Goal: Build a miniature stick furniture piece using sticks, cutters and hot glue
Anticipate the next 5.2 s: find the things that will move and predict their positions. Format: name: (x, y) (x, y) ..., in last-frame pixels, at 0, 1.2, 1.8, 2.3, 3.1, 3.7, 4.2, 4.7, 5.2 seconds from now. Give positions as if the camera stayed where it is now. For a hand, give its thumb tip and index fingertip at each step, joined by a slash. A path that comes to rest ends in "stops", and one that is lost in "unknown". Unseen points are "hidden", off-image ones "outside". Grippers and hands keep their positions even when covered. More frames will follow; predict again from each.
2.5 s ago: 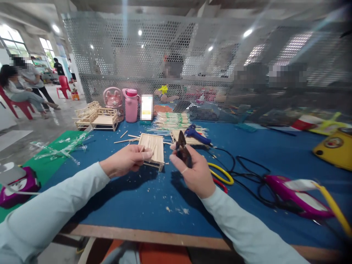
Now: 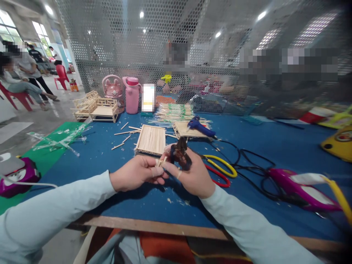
blue-handled cutting pliers: (181, 152) (197, 137) (188, 145) (179, 155) (173, 156) (171, 157) (167, 153) stops
bundle of short wooden sticks: (161, 163) (166, 163) (163, 172) (162, 167) (155, 155) (154, 154) (150, 150) stops
left hand: (171, 172)/(167, 176) (162, 169)/(163, 176) (166, 184)/(172, 161) (173, 174)/(173, 163) (162, 159)/(161, 163) (157, 156)/(157, 167) (152, 150)/(149, 162) (155, 153)/(151, 165) (154, 152)/(150, 165)
right hand: (164, 162)/(165, 154) (172, 154)/(177, 143) (167, 162)/(169, 155) (163, 163)/(164, 162) (189, 167)/(168, 149) (183, 166)/(167, 151) (181, 158)/(167, 142) (183, 165)/(162, 148) (177, 159)/(166, 144)

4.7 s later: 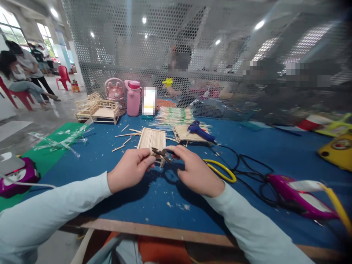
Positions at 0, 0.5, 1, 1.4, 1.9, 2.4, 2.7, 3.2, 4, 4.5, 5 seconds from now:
blue-handled cutting pliers: (167, 156) (166, 157) (179, 147) (190, 143) (187, 147) (189, 128) (185, 138) (192, 139) (200, 166) (176, 140) (179, 140)
bundle of short wooden sticks: (153, 155) (151, 154) (156, 153) (155, 149) (154, 144) (153, 139) (162, 154) (159, 162) (148, 148) (159, 162) (160, 165)
short wooden stick: (118, 148) (118, 148) (118, 148) (118, 148) (122, 146) (144, 151) (171, 157) (170, 158) hidden hidden hidden
left hand: (155, 156)/(151, 168) (154, 155)/(150, 168) (164, 155)/(159, 166) (120, 134)/(117, 139) (120, 146)/(117, 150) (166, 138)/(148, 145) (179, 155)/(159, 162) (168, 164)/(167, 168) (158, 145)/(156, 150) (171, 164)/(169, 168) (172, 168)/(169, 173)
right hand: (183, 169)/(163, 151) (177, 163)/(166, 148) (183, 160)/(170, 147) (199, 155)/(191, 137) (205, 157)/(199, 144) (176, 140)/(175, 132) (169, 151)/(169, 140) (171, 153)/(172, 143) (221, 168)/(202, 147) (172, 152)/(171, 145) (165, 156)/(166, 143)

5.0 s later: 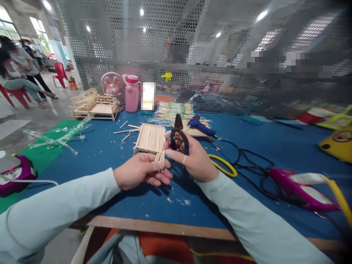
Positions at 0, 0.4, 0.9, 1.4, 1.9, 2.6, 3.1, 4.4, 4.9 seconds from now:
blue-handled cutting pliers: (179, 134) (181, 135) (180, 138) (178, 143) (183, 143) (181, 142) (178, 149) (166, 145) (167, 139)
bundle of short wooden sticks: (159, 161) (161, 162) (161, 162) (160, 160) (160, 158) (153, 146) (153, 145) (149, 141) (150, 135)
left hand: (172, 163)/(169, 168) (171, 164)/(171, 169) (173, 165)/(169, 170) (174, 165)/(163, 176) (171, 159)/(168, 170) (165, 146)/(162, 152) (164, 145)/(161, 152) (150, 143)/(148, 154) (155, 138)/(153, 148)
right hand: (165, 151)/(165, 138) (166, 151)/(167, 140) (165, 153)/(166, 142) (164, 157)/(164, 144) (166, 153)/(169, 145) (174, 153)/(169, 138) (184, 160)/(166, 143) (174, 154)/(163, 139) (174, 150)/(164, 138)

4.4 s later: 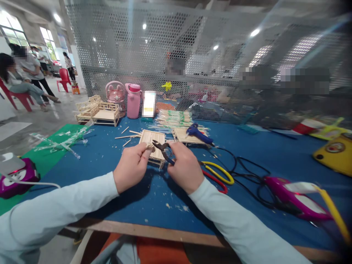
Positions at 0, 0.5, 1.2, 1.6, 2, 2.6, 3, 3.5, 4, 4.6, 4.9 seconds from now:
blue-handled cutting pliers: (166, 151) (166, 146) (188, 148) (190, 174) (186, 160) hidden hidden hidden hidden (185, 168) (185, 168)
bundle of short wooden sticks: (150, 147) (150, 141) (146, 145) (153, 161) (154, 159) (159, 161) (158, 161) (159, 162) (160, 164) (160, 162) (159, 160)
left hand: (150, 149)/(148, 160) (156, 144)/(153, 154) (156, 144)/(154, 148) (161, 161)/(160, 168) (164, 156)/(162, 165) (169, 161)/(169, 168) (170, 164)/(173, 172) (171, 167)/(174, 172) (169, 168)/(172, 177) (168, 157)/(170, 168) (171, 161)/(169, 171)
right hand: (173, 160)/(163, 145) (174, 157)/(164, 145) (188, 155)/(191, 141) (190, 179)/(189, 166) (182, 159)/(187, 150) (155, 175)/(155, 152) (153, 174)/(154, 152) (154, 172)/(154, 156) (158, 171)/(155, 158) (153, 168)/(155, 153) (155, 170)/(155, 152)

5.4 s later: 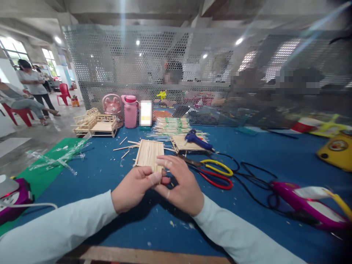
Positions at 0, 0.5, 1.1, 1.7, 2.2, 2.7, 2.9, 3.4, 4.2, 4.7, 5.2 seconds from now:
red and yellow scissors: (207, 170) (207, 170) (207, 170) (207, 170) (204, 169) (210, 170) (219, 166) (185, 192) (171, 165) (178, 161) (171, 167)
bundle of short wooden sticks: (157, 172) (153, 169) (156, 168) (157, 171) (156, 172) (156, 173) (157, 174) (157, 179) (159, 176) (157, 181) (159, 182)
left hand: (167, 173)/(169, 179) (160, 165)/(160, 168) (166, 172)/(164, 180) (164, 172)/(166, 174) (165, 173)/(165, 175) (166, 173)/(165, 176) (166, 177)/(166, 177) (170, 184)/(169, 181) (168, 182)/(168, 182) (165, 184)/(165, 187) (169, 186)/(171, 195)
right hand: (155, 179)/(155, 163) (152, 181)/(160, 149) (156, 175)/(154, 159) (192, 159)/(190, 150) (207, 168)/(200, 164) (225, 176)/(210, 161) (222, 172)/(218, 162) (184, 201)/(180, 177) (169, 168)/(170, 157) (172, 173)/(172, 163) (160, 182)/(166, 171)

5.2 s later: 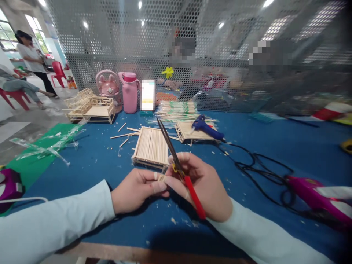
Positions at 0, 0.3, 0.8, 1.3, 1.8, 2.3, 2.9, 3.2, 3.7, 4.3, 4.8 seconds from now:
red and yellow scissors: (181, 173) (175, 179) (174, 174) (174, 178) (187, 157) (183, 159) (172, 172) (171, 173) (198, 166) (187, 168) (181, 174)
left hand: (172, 184)/(173, 192) (180, 190)/(179, 199) (181, 191)/(179, 193) (179, 193)/(177, 194) (166, 180)/(176, 183) (175, 198)/(177, 184) (179, 194)/(170, 186) (179, 190)/(169, 197) (174, 177)/(169, 181) (176, 187)/(173, 187) (177, 190)/(171, 193)
right hand: (163, 180)/(169, 166) (164, 181)/(165, 173) (165, 177)/(163, 168) (166, 179)/(162, 173) (166, 170)/(173, 152) (165, 173)/(171, 153) (163, 180)/(163, 169) (161, 180)/(162, 168) (182, 173)/(181, 162) (166, 178)/(169, 160) (158, 185)/(164, 164)

